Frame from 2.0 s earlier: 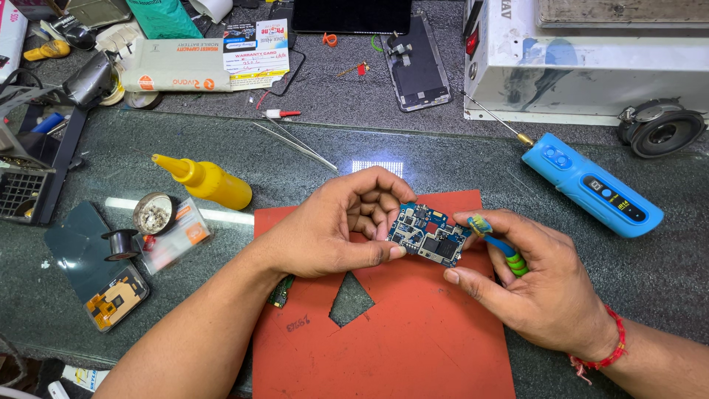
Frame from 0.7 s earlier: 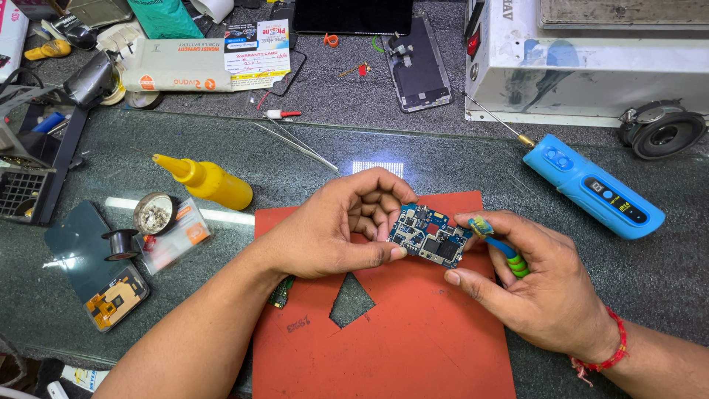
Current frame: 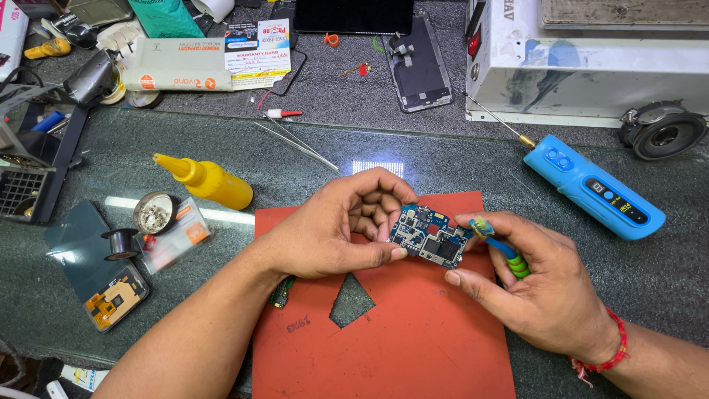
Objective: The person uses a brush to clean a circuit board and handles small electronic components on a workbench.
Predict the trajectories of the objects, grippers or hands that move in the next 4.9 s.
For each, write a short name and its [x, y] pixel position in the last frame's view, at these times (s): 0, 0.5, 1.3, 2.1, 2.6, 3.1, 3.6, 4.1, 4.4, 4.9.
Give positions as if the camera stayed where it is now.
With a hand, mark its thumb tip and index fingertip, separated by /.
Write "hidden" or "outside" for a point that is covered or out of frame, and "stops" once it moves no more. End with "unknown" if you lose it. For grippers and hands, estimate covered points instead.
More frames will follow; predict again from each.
blue circuit board: [430, 236] [430, 236] [430, 238] [431, 237] [429, 275] [377, 289] [380, 280] [388, 282] [381, 291] [381, 300]
blue and green toothbrush: [502, 248] [502, 248] [503, 250] [506, 254] [505, 261] [475, 258] [440, 251] [438, 248] [431, 285] [423, 292]
right hand: [457, 277]/[460, 221] [456, 278]/[461, 223] [457, 279]/[460, 222] [460, 275]/[462, 221] [468, 269]/[467, 265] [462, 264]/[455, 235] [450, 258]/[441, 244] [448, 278]/[411, 274] [428, 282]/[412, 282] [431, 294]/[406, 294]

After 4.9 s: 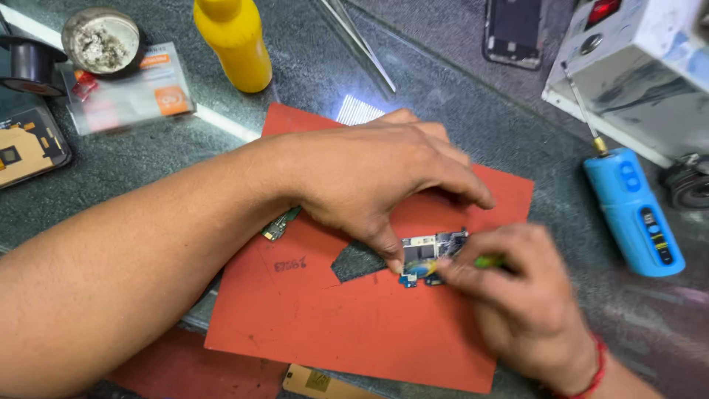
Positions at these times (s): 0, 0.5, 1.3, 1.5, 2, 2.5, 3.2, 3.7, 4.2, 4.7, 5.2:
blue circuit board: [432, 256] [435, 253] [446, 257] [444, 259] [440, 264] [449, 265] [442, 272] [436, 270] [447, 246] [463, 240] [465, 239]
blue and green toothbrush: [471, 263] [501, 230] [509, 270] [512, 266] [511, 248] [498, 274] [493, 257] [490, 269] [490, 260] [529, 230] [537, 232]
left hand: [393, 268]/[491, 204] [392, 266]/[410, 235] [406, 273]/[430, 211] [409, 278]/[430, 219] [404, 276]/[438, 219] [399, 266]/[437, 215] [403, 233]/[442, 217] [404, 254]/[444, 228] [399, 257]/[449, 226] [412, 240]/[446, 217] [413, 241]/[448, 215]
right hand: [474, 267]/[453, 259] [480, 250]/[475, 247] [485, 272]/[481, 274] [488, 278]/[484, 272] [476, 259]/[475, 259] [475, 266]/[480, 279] [456, 269]/[460, 271] [466, 276]/[458, 271] [489, 271]/[477, 263] [511, 260]/[498, 249] [525, 259]/[514, 249]

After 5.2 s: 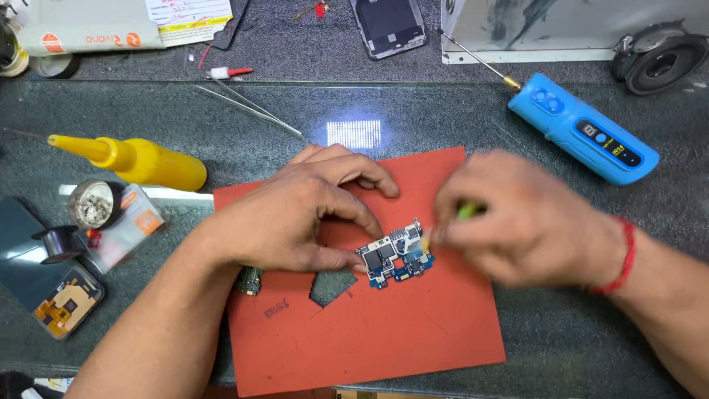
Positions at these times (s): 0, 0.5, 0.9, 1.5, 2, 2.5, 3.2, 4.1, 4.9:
blue circuit board: [394, 256] [398, 263] [399, 267] [400, 271] [396, 273] [390, 279] [381, 276] [382, 279] [375, 274]
blue and green toothbrush: [456, 217] [442, 239] [455, 231] [452, 227] [436, 241] [429, 246] [421, 248] [427, 238] [432, 267]
left hand: [350, 280]/[368, 244] [351, 276]/[367, 245] [353, 283]/[356, 251] [356, 289]/[357, 254] [354, 293]/[355, 257] [349, 299]/[384, 241] [356, 322]/[394, 222] [351, 325]/[378, 251] [358, 322]/[370, 249]
right hand: [461, 245]/[441, 243] [447, 252]/[426, 250] [434, 248]/[431, 242] [445, 255]/[424, 247] [441, 266]/[418, 256] [416, 281]/[401, 273] [421, 281]/[396, 268] [420, 269]/[398, 262] [437, 273]/[421, 270]

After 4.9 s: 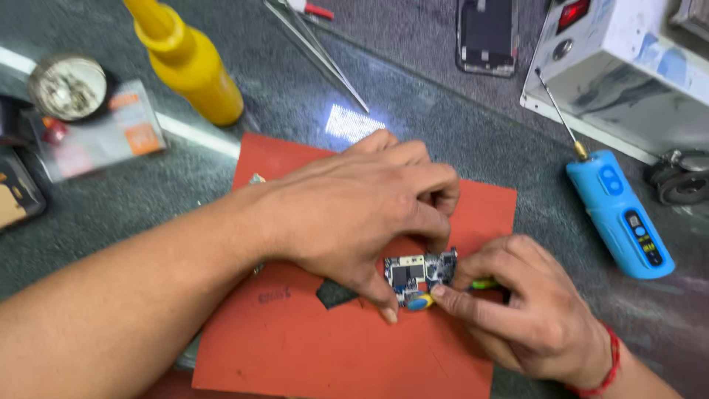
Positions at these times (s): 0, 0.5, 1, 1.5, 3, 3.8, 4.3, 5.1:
blue circuit board: [421, 276] [414, 276] [428, 258] [432, 267] [436, 269] [437, 271] stops
blue and green toothbrush: [470, 288] [473, 276] [494, 254] [496, 251] [488, 268] [512, 256] [506, 255] [500, 262]
left hand: [382, 317]/[425, 248] [375, 314]/[431, 242] [385, 300]/[439, 233] [393, 302]/[449, 237] [393, 306]/[445, 243] stops
right hand: [470, 294]/[460, 287] [473, 285]/[456, 271] [481, 276]/[464, 261] [475, 276]/[464, 261] [465, 296]/[465, 282] [483, 292]/[477, 276] stops

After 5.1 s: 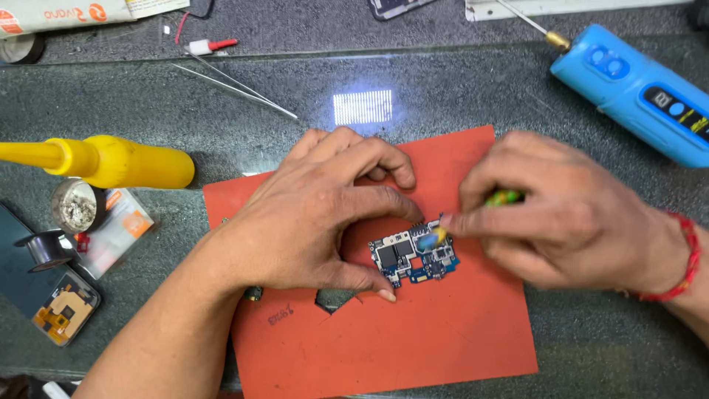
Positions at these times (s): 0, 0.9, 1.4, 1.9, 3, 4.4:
blue circuit board: [413, 254] [411, 244] [413, 235] [415, 231] [421, 234] [388, 260]
blue and green toothbrush: [483, 206] [466, 217] [454, 212] [469, 189] [484, 182] [431, 227]
left hand: [381, 303]/[406, 223] [385, 298]/[402, 221] [385, 281]/[380, 221] [388, 280]/[377, 222] [401, 287]/[424, 177] [375, 301]/[397, 198]
right hand: [482, 243]/[455, 235] [463, 247]/[440, 234] [473, 222]/[433, 214] [471, 226]/[446, 223] [479, 220]/[442, 214] [424, 242]/[406, 250]

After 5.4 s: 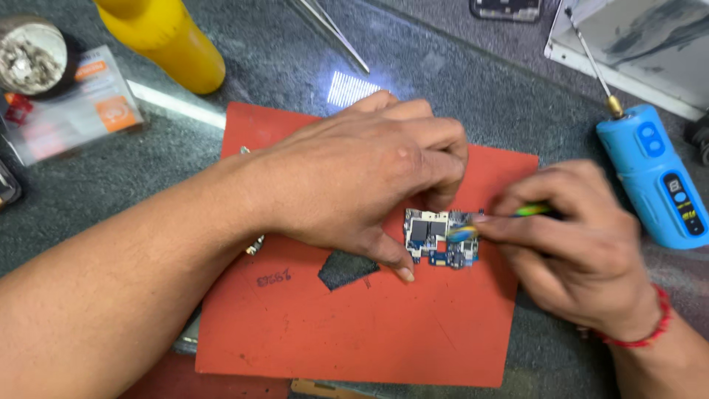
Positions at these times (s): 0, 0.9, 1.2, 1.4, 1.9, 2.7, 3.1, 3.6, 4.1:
blue and green toothbrush: [514, 215] [526, 209] [517, 217] [531, 207] [513, 212] [486, 228] [483, 233] [485, 247] [469, 243]
left hand: [397, 278]/[418, 211] [401, 274]/[433, 219] [401, 276]/[435, 221] [401, 276]/[431, 220] [398, 273]/[426, 216] [397, 280]/[445, 208] [387, 285]/[471, 199] [385, 285]/[433, 218] [382, 288]/[414, 224]
right hand: [497, 238]/[478, 230] [518, 247]/[502, 245] [514, 229]/[496, 223] [505, 222]/[496, 216] [487, 224]/[478, 219] [478, 239]/[459, 232] [470, 248]/[443, 235] [461, 261]/[448, 250] [455, 263]/[444, 253]

